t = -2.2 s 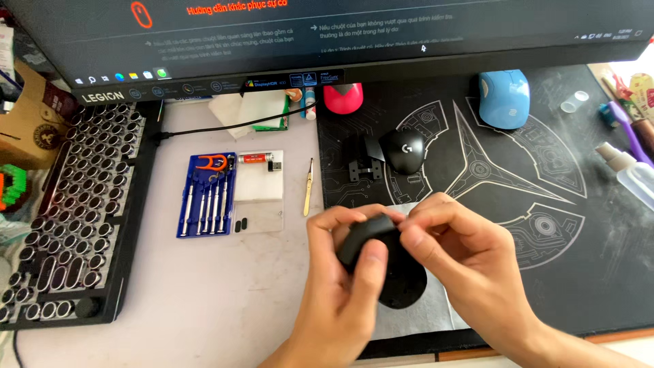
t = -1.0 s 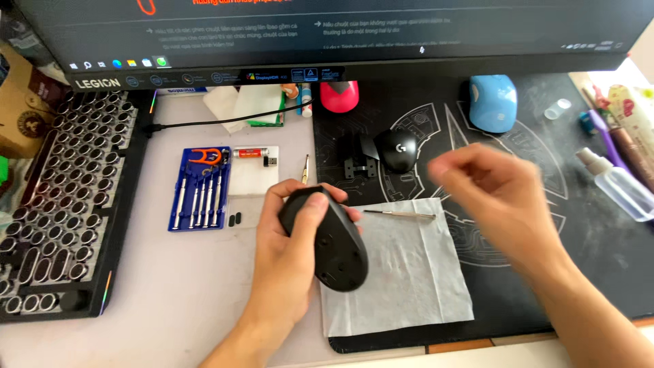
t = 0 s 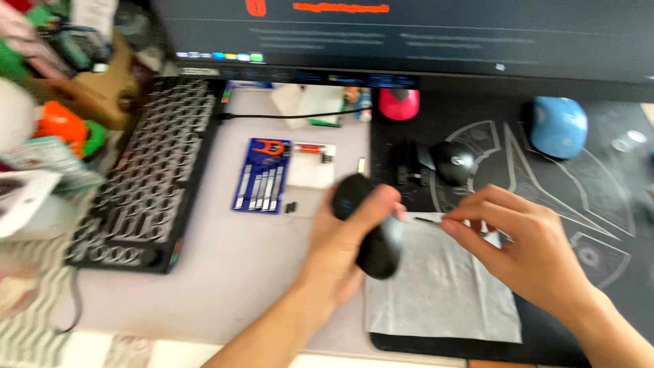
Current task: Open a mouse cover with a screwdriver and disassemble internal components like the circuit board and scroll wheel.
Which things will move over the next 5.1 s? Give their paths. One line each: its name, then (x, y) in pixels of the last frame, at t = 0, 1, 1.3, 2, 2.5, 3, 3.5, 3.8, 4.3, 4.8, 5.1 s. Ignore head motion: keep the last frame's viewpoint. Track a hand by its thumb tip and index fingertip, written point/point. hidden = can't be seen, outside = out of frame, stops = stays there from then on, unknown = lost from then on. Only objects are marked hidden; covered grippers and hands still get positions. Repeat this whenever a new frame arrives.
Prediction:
black mouse upper shell: (370, 225) (323, 266) (289, 249) (318, 211) (386, 186) (388, 191) (395, 195) (402, 201) stops
black mouse base: (360, 221) (291, 284) (314, 263) (353, 226) (375, 204) (378, 209) (384, 215) (389, 220) stops
silver precision screwdriver: (254, 191) hidden hidden hidden (507, 246) (497, 254) (495, 257) (491, 255) (487, 246) (485, 239) (484, 236)
left hand: (391, 193)/(375, 187) (308, 227)/(344, 221) (254, 210)/(300, 197) (275, 179)/(314, 181) (344, 177)/(365, 148) (346, 179)/(370, 155) (354, 184)/(374, 157) (371, 193)/(383, 156) (375, 196)/(380, 150) stops
right hand: (447, 226)/(449, 227) (256, 172)/(262, 183) (257, 181)/(253, 189) (380, 183)/(389, 163) (500, 250)/(525, 252) (487, 251)/(511, 255) (479, 254)/(505, 255) (468, 251)/(496, 247) (468, 247)/(475, 241) (471, 246)/(467, 241) (470, 243)/(465, 240)

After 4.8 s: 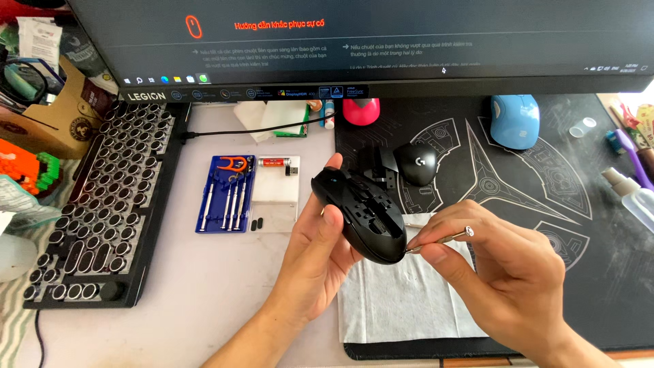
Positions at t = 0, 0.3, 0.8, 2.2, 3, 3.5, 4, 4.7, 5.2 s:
black mouse upper shell: (362, 213) (361, 212) (354, 207) (366, 211) (382, 208) (387, 203) (386, 189) (389, 190) (390, 185)
black mouse base: (352, 234) (350, 235) (347, 224) (356, 230) (364, 233) (363, 230) (352, 219) (343, 212) (338, 211)
mouse circuit board with scroll wheel: hidden hidden hidden hidden (370, 234) (368, 227) (354, 214) (337, 203) (333, 204)
silver precision screwdriver: (439, 241) (439, 239) (485, 223) (472, 277) (487, 272) (487, 273) (473, 262) (447, 250) (454, 248)
left hand: (334, 211)/(339, 158) (334, 209)/(342, 161) (330, 200)/(335, 162) (342, 217)/(332, 159) (347, 207)/(357, 174) (341, 206)/(363, 186) (329, 211)/(338, 166) (357, 222)/(323, 162) (353, 223)/(312, 161)
right hand: (426, 250)/(422, 246) (425, 247)/(420, 245) (467, 224)/(457, 242) (401, 254)/(409, 238) (421, 255)/(427, 231) (432, 249)/(436, 227) (414, 247)/(426, 228) (389, 246)/(408, 232) (403, 229)/(412, 224)

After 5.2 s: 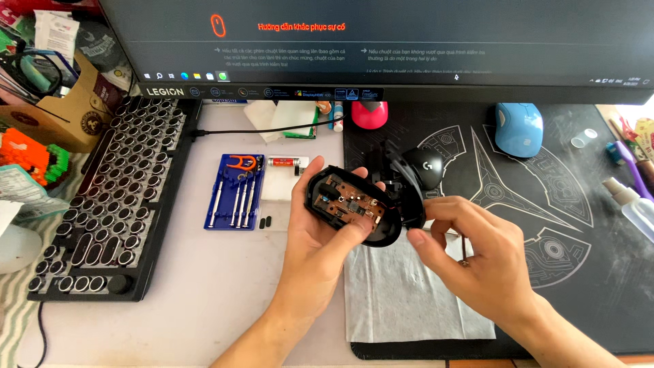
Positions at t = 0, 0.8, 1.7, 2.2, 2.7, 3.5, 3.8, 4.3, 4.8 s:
black mouse upper shell: (403, 186) (409, 181) (441, 172) (455, 165) (455, 161) (437, 173) (429, 178) (425, 189) (401, 200)
black mouse base: (353, 210) (372, 221) (386, 233) (385, 238) (346, 224) (382, 264) stops
mouse circuit board with scroll wheel: (346, 202) (372, 217) (421, 221) (429, 216) (429, 212) (417, 225) (409, 230) (404, 224) (391, 222)
left hand: (367, 221)/(327, 161) (383, 248)/(333, 166) (412, 271)/(380, 181) (410, 276)/(388, 190) (356, 260)/(361, 182) (401, 288)/(381, 207) (404, 265)/(392, 217) (391, 240)/(385, 208) (370, 213)/(373, 210)
right hand: (414, 230)/(423, 225) (451, 197)/(444, 214) (502, 181)/(474, 192) (517, 168)/(469, 186) (510, 163)/(470, 186) (489, 173)/(427, 203) (479, 178)/(417, 211) (475, 184)/(436, 206) (452, 198)/(435, 220)

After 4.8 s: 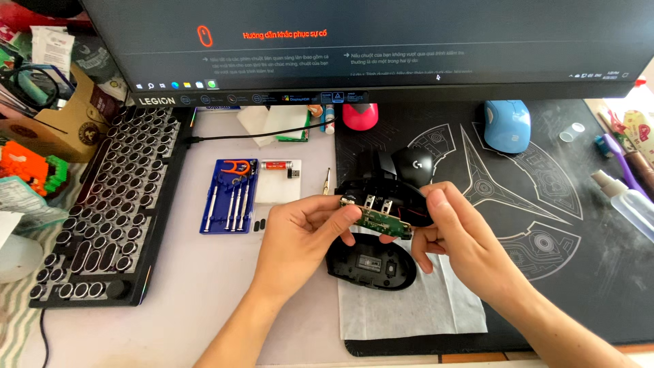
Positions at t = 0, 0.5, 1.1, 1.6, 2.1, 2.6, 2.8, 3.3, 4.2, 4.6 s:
black mouse upper shell: (387, 197) (385, 193) (383, 199) (345, 179) (340, 174) (343, 177) (336, 173) (333, 172) (339, 173) (341, 173)
black mouse base: (371, 263) (371, 263) (371, 263) (371, 263) (371, 263) (371, 263) (371, 263) (369, 259) (471, 172) (468, 166)
mouse circuit board with scroll wheel: (378, 220) (378, 218) (371, 215) (335, 193) (332, 189) (336, 191) (332, 188) (327, 187) (333, 188) (335, 189)
silver precision screwdriver: hidden hidden hidden (489, 193) (485, 183) (471, 175) hidden hidden hidden hidden
left hand: (357, 212)/(360, 209) (362, 211)/(359, 203) (354, 204)/(356, 203) (313, 182)/(316, 183) (311, 178)/(314, 182) (318, 180)/(316, 183) (310, 178)/(312, 179) (307, 175)/(312, 178) (312, 176)/(315, 176) (316, 178)/(319, 178)
right hand: (436, 194)/(421, 217) (430, 193)/(417, 218) (432, 193)/(380, 217) (470, 188)/(476, 190) (459, 182)/(449, 175) (448, 182)/(442, 173) (447, 189)/(445, 174) (372, 289)/(365, 248) (490, 165)/(493, 158) (471, 171)/(477, 175)

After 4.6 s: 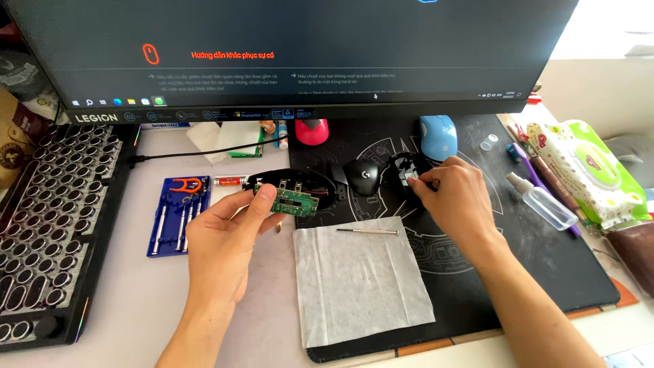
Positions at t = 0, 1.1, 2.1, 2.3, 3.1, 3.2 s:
black mouse upper shell: (294, 185) (296, 187) (365, 218) (377, 210) (363, 247) (365, 250)
mouse circuit board with scroll wheel: (289, 201) (291, 204) (337, 242) (341, 237) (330, 247) (333, 249)
left hand: (270, 191)/(273, 191) (269, 194)/(274, 195) (320, 244)/(329, 215) (320, 242)/(330, 211) (311, 234)/(323, 202) (318, 236)/(332, 214)
right hand: (412, 179)/(417, 183) (383, 193)/(390, 196) (388, 216)/(359, 209) (386, 211)/(359, 213) (371, 239)/(369, 251) (377, 237)/(368, 223)

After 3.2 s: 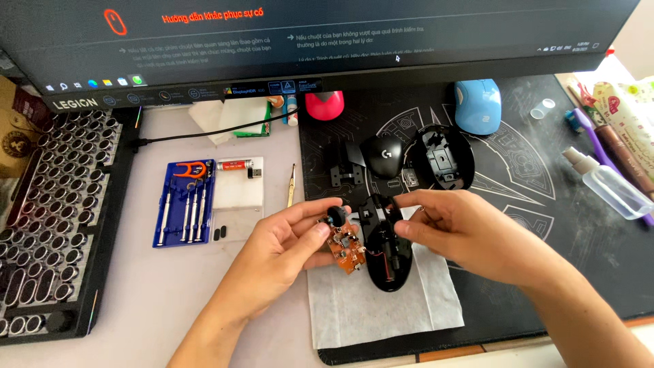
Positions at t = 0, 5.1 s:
black mouse upper shell: (384, 242) (385, 259)
mouse circuit board with scroll wheel: (345, 243) (344, 261)
right hand: (398, 228)/(388, 210) (310, 187)/(294, 193)

